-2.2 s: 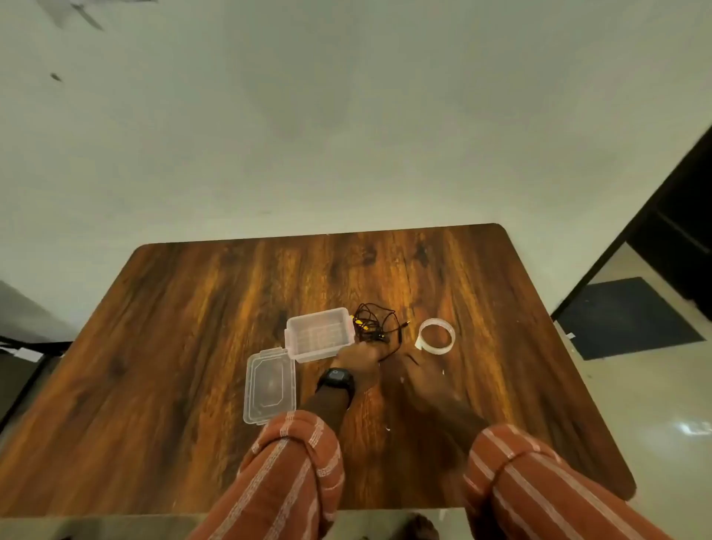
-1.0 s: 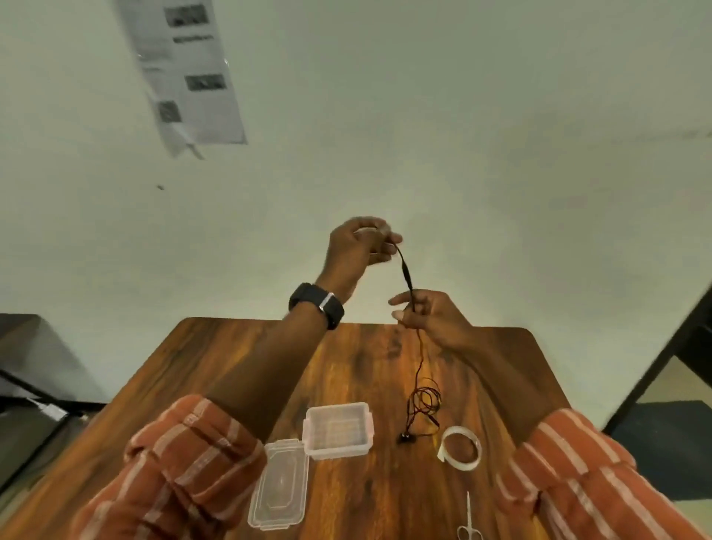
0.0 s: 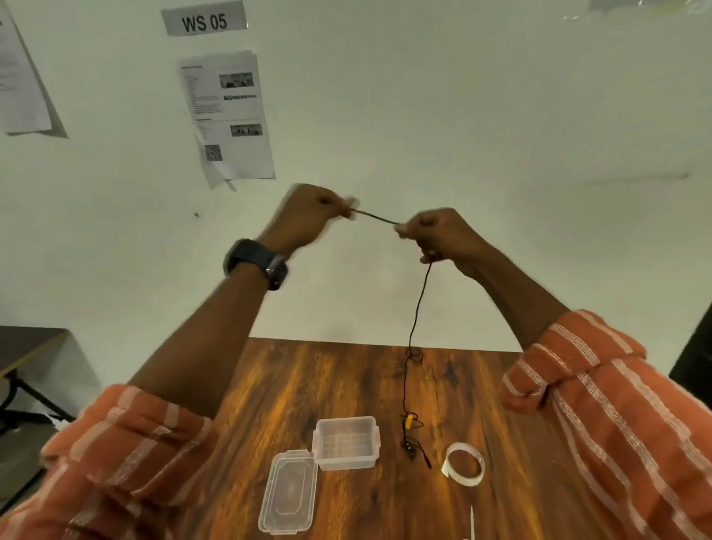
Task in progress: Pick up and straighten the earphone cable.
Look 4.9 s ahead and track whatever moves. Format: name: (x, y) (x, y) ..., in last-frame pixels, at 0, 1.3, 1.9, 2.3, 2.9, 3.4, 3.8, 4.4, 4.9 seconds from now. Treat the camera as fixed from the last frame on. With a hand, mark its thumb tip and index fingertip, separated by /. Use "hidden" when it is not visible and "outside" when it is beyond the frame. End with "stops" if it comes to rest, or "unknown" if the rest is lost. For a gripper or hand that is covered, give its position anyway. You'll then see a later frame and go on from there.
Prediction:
black earphones with yellow tie: (413, 340) (421, 241) (451, 179) (451, 196) (450, 195) (410, 252) (396, 258) (377, 272) (391, 238)
left hand: (350, 201)/(348, 215) (321, 209)/(312, 226) (350, 234)/(347, 222) (369, 192)/(391, 196) (358, 171)/(370, 184) (384, 170)/(381, 172) (368, 166)/(369, 169) (374, 153)/(366, 160) (323, 200)/(345, 208)
right hand: (398, 230)/(405, 242) (450, 193)/(458, 205) (406, 148)/(407, 150) (400, 141)/(401, 145) (440, 171)/(437, 181) (388, 160)/(387, 178) (368, 178)/(375, 171) (371, 143)/(384, 152) (457, 115)/(481, 126)

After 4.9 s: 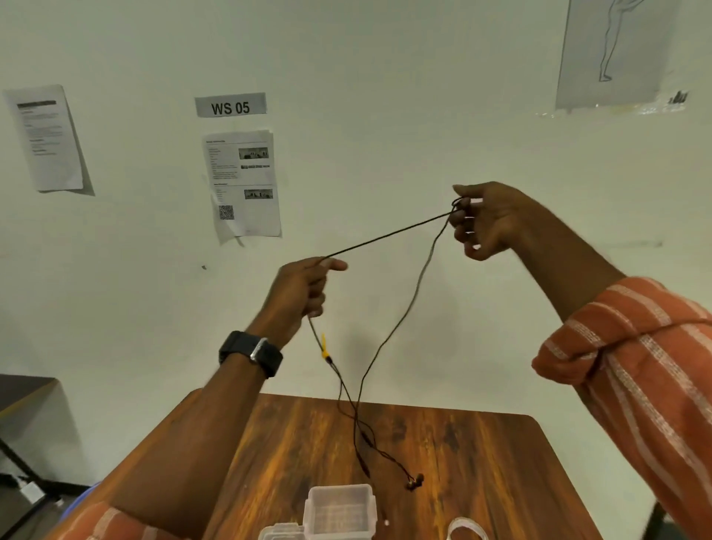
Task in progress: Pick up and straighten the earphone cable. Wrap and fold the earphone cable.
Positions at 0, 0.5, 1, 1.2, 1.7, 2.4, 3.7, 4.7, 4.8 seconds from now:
black earphones with yellow tie: (389, 301) (415, 317) (460, 281) (474, 275) (428, 270) (388, 459) (411, 434) (403, 420) (421, 398)
left hand: (327, 265)/(348, 273) (406, 229)/(389, 205) (384, 232)/(387, 253) (328, 245)/(337, 258) (340, 311)/(351, 326) (324, 351)/(345, 336) (345, 319)/(369, 306) (368, 332)/(379, 319) (380, 361)/(400, 353)
right hand: (446, 197)/(467, 207) (392, 208)/(395, 215) (410, 203)/(420, 217) (451, 175)/(452, 181) (448, 140)/(442, 137) (363, 312)/(362, 307) (378, 346)/(370, 365) (404, 360)/(392, 370) (417, 329)/(407, 344)

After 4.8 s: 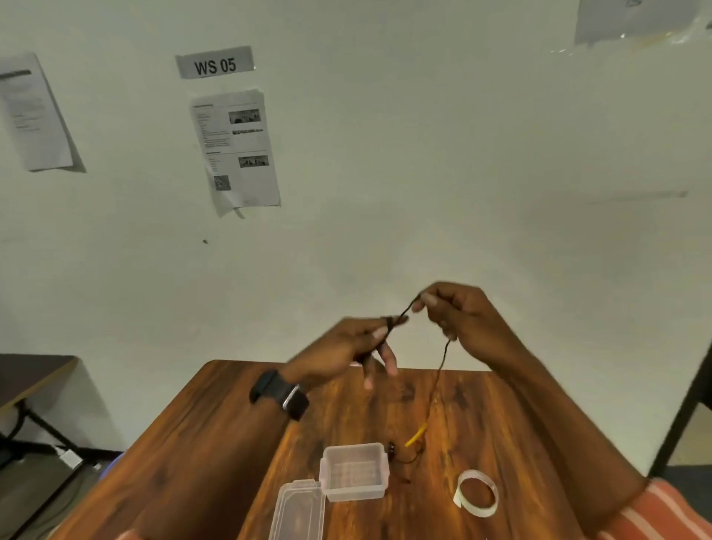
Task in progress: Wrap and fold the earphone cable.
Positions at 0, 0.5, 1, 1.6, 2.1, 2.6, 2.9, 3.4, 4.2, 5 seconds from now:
black earphones with yellow tie: (428, 362) (380, 318) (377, 292) (406, 310) (355, 281) (406, 336) (373, 311) (400, 370) (397, 526) outside
left hand: (385, 327)/(406, 318) (344, 253)/(356, 250) (359, 268)/(390, 252) (395, 306)/(417, 311) (352, 252)/(364, 251) (394, 324)/(431, 318) (367, 284)/(376, 272) (396, 353)/(412, 374) (393, 509)/(404, 511) (396, 530)/(401, 527)
right hand: (422, 293)/(412, 309) (404, 343)/(395, 356) (406, 291)/(392, 313) (415, 281)/(412, 283) (404, 363)/(393, 370) (420, 298)/(416, 318) (393, 356)/(380, 358) (402, 361)/(399, 362) (399, 509)/(400, 511) (412, 532)/(417, 523)

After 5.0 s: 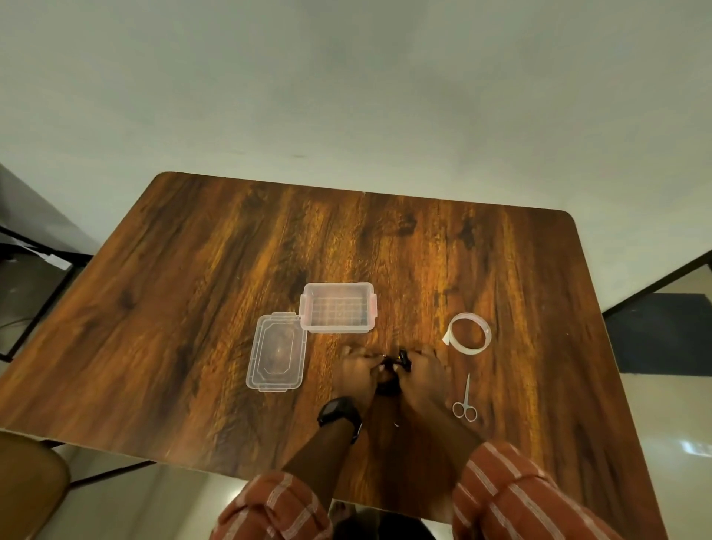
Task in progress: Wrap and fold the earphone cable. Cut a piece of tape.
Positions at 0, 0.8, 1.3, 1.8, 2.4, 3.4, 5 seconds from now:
white tape roll: (468, 333) (469, 339) (413, 339) (419, 362) (423, 390) (452, 410) (403, 344)
left hand: (380, 365)/(385, 361) (365, 357)/(367, 348) (407, 358)/(402, 316) (388, 363)/(397, 357) (390, 393)/(395, 385) (402, 382)/(402, 385) (343, 310)/(349, 319)
right hand: (396, 365)/(401, 355) (468, 365)/(462, 346) (417, 360)/(414, 342) (423, 382)/(417, 358) (421, 394)/(414, 378) (474, 352)/(454, 379) unknown

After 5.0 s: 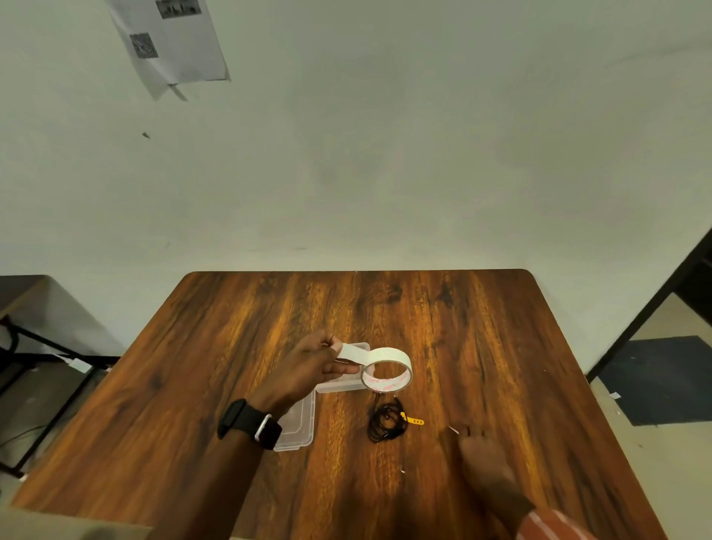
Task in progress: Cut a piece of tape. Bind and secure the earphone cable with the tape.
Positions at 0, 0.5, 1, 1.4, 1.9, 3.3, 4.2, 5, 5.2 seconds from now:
white tape roll: (386, 370) (387, 376) (389, 373) (396, 366) (404, 344) (420, 332) (410, 352) (425, 377) (447, 393)
small metal scissors: hidden (457, 436) (433, 384) (412, 385) (388, 373) (439, 373) (456, 425) stops
piece of white tape: hidden hidden hidden hidden hidden hidden hidden (384, 359) (376, 345)
left hand: (338, 345)/(344, 352) (339, 348)/(346, 352) (344, 348)/(353, 352) (350, 338)/(357, 342) (358, 326)/(365, 328) (373, 317)/(387, 324) (385, 339)/(388, 344) (381, 348)/(379, 344) (372, 346)/(373, 338)

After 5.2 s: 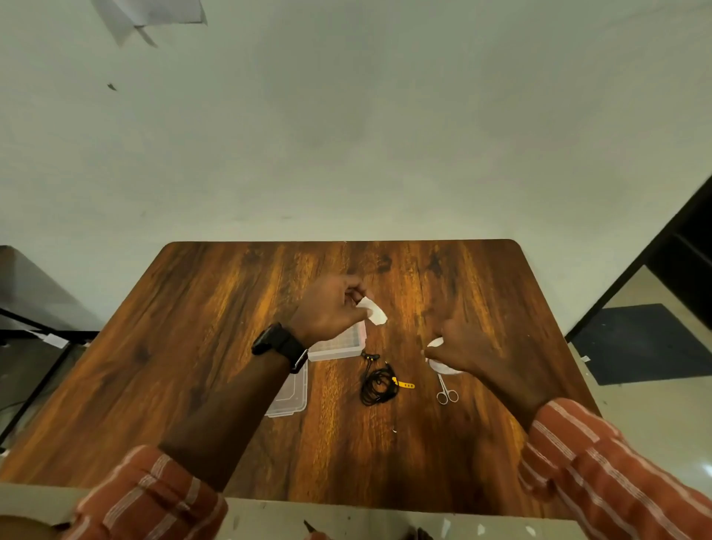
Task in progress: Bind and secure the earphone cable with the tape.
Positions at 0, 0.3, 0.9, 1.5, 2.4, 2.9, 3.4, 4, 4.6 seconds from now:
black earphones with yellow tie: (379, 383) (379, 383) (379, 383) (383, 380) (394, 363) (380, 325) (378, 318) (375, 320) (371, 323)
white tape roll: (441, 356) (439, 381) (445, 377) (445, 377) (445, 377) (445, 377) (445, 377) hidden hidden
piece of white tape: (373, 311) (377, 339) (395, 333) (459, 386) (400, 377) (397, 331) (391, 318) (381, 306) (378, 301)
left hand: (369, 312)/(370, 304) (377, 339)/(376, 334) (390, 330)/(393, 322) (377, 424)/(371, 410) (382, 369)/(386, 359) (382, 330)/(378, 340) (377, 321)/(379, 308) (368, 315)/(368, 304) (364, 306)/(365, 309)
right hand: (426, 356)/(439, 352) (437, 364)/(447, 365) (405, 336)/(403, 330) (451, 390)/(454, 391) (397, 379)/(397, 375) (389, 335)/(394, 332) (384, 325)/(386, 320) (391, 308)/(381, 305) (392, 307)/(379, 306)

